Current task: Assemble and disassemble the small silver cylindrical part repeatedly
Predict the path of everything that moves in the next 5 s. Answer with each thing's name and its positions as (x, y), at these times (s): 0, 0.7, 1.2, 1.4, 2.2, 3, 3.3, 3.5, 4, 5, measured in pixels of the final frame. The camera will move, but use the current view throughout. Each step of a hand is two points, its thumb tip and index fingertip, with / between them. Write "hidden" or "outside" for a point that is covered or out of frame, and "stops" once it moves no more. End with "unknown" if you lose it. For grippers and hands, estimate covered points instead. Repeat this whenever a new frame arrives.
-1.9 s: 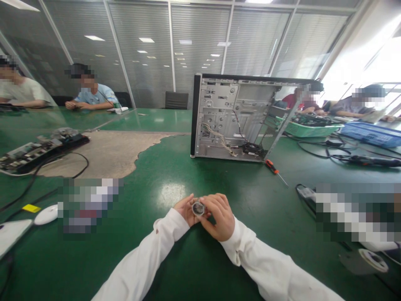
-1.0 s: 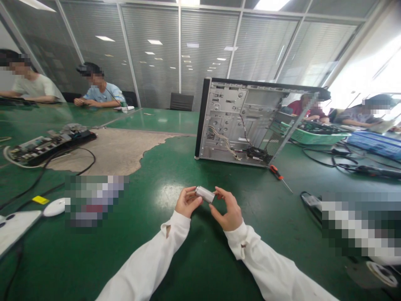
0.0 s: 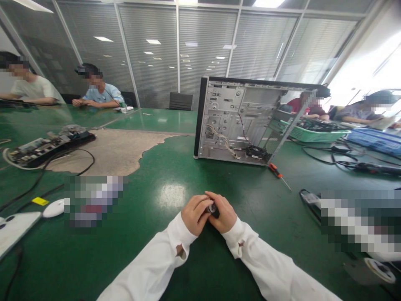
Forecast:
small silver cylinder: (212, 209) (200, 200) (200, 200) (199, 197) (193, 194) (209, 206) (228, 221) (283, 249) (396, 293) (392, 294)
left hand: (210, 212)/(217, 203) (204, 207)/(200, 189) (204, 207)/(201, 189) (202, 204)/(197, 187) (185, 203)/(187, 185) (197, 211)/(198, 189) stops
right hand: (213, 214)/(206, 194) (208, 202)/(204, 196) (208, 195)/(205, 194) (213, 193)/(211, 193) (225, 200)/(217, 194) (211, 213)/(210, 193) (232, 229)/(232, 204) (290, 258)/(295, 233) (380, 286)/outside (296, 232)/(290, 222)

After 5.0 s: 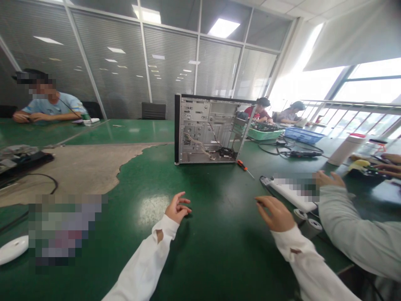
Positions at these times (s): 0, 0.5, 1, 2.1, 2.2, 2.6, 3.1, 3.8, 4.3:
small silver cylinder: (299, 217) (299, 217) (299, 217) (297, 215) (294, 212) (227, 194) (188, 199) (189, 198) (193, 201)
left hand: (187, 210)/(184, 194) (187, 209)/(184, 194) (187, 209)/(184, 194) (187, 209)/(184, 194) (187, 210)/(184, 194) (181, 205)/(179, 192) (179, 206)/(177, 192) (192, 202)/(192, 193) (193, 206)/(198, 202)
right hand: (259, 206)/(255, 201) (311, 221)/(311, 215) (313, 221)/(314, 219) (296, 215)/(290, 202) (293, 213)/(288, 199) (228, 198)/(223, 182) (195, 194)/(196, 184) (205, 188)/(203, 187) (205, 189)/(204, 186)

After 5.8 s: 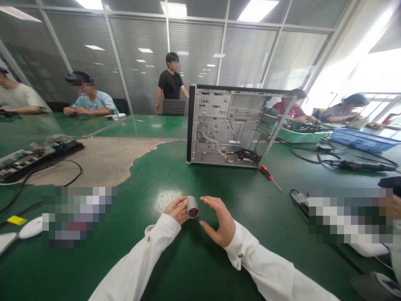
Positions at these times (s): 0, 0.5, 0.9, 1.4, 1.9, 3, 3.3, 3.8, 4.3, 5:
small silver cylinder: (192, 207) (198, 210) (199, 199) (197, 203) (193, 204) (201, 202) (202, 202) (198, 212) (196, 208) (200, 206)
left hand: (189, 201)/(188, 199) (193, 202)/(189, 202) (190, 205)/(190, 196) (192, 207)/(189, 196) (188, 201)/(186, 200) (192, 207)/(191, 200) (192, 208)/(192, 197) (193, 208)/(195, 205) (192, 203)/(188, 203) (191, 206)/(190, 199)
right hand: (205, 222)/(204, 201) (205, 222)/(202, 205) (207, 209)/(214, 191) (206, 206)/(210, 199) (208, 205)/(207, 198) (208, 210)/(212, 193) (208, 206)/(212, 195) (205, 210)/(206, 197) (202, 221)/(208, 197) (208, 204)/(212, 195)

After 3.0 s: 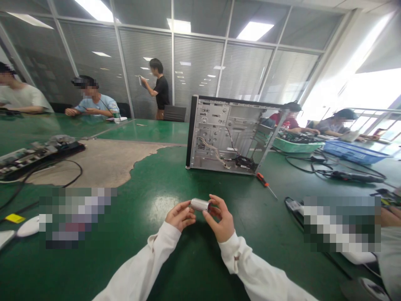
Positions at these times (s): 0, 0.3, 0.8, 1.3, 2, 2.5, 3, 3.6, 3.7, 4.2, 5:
small silver cylinder: (200, 205) (200, 206) (197, 215) (195, 211) (198, 209) (198, 212) (196, 213) (196, 212) (197, 213) (191, 210) (188, 211)
right hand: (206, 213)/(211, 197) (206, 209)/(211, 199) (204, 212)/(204, 200) (201, 223)/(207, 200) (206, 207)/(210, 199) (208, 203)/(207, 202) (203, 212)/(204, 202) (202, 222)/(203, 201) (202, 222)/(203, 201) (202, 218)/(200, 204) (195, 209)/(192, 206)

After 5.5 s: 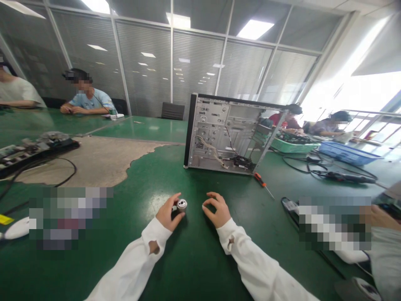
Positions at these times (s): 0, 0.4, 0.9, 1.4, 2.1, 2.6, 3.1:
small silver cylinder: (181, 206) (180, 204) (179, 207) (179, 207) (192, 215) (249, 250) outside
left hand: (182, 213)/(180, 196) (182, 212)/(176, 193) (161, 194)/(161, 193) stops
right hand: (206, 208)/(204, 206) (209, 205)/(209, 202) (223, 194)/(220, 193) (203, 208)/(202, 198) (193, 221)/(197, 200) unknown

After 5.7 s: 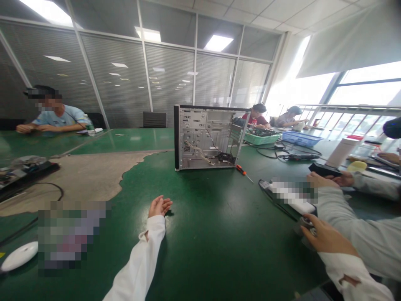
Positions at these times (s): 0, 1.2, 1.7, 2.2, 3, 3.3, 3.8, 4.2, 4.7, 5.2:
small silver cylinder: (305, 225) (286, 211) (279, 208) (248, 212) hidden hidden hidden hidden hidden (273, 214)
left hand: (163, 199)/(163, 197) (163, 199)/(163, 197) (163, 199)/(163, 197) (165, 199)/(164, 197) (191, 223)/(195, 203) (189, 221)/(192, 202) stops
right hand: (300, 225)/(302, 218) (284, 213)/(283, 206) (277, 210)/(277, 203) (248, 215)/(246, 208) (199, 213)/(194, 208) (206, 207)/(206, 209) (252, 193)/(252, 192) (262, 197)/(262, 195) (270, 203)/(270, 199) (276, 209)/(278, 204)

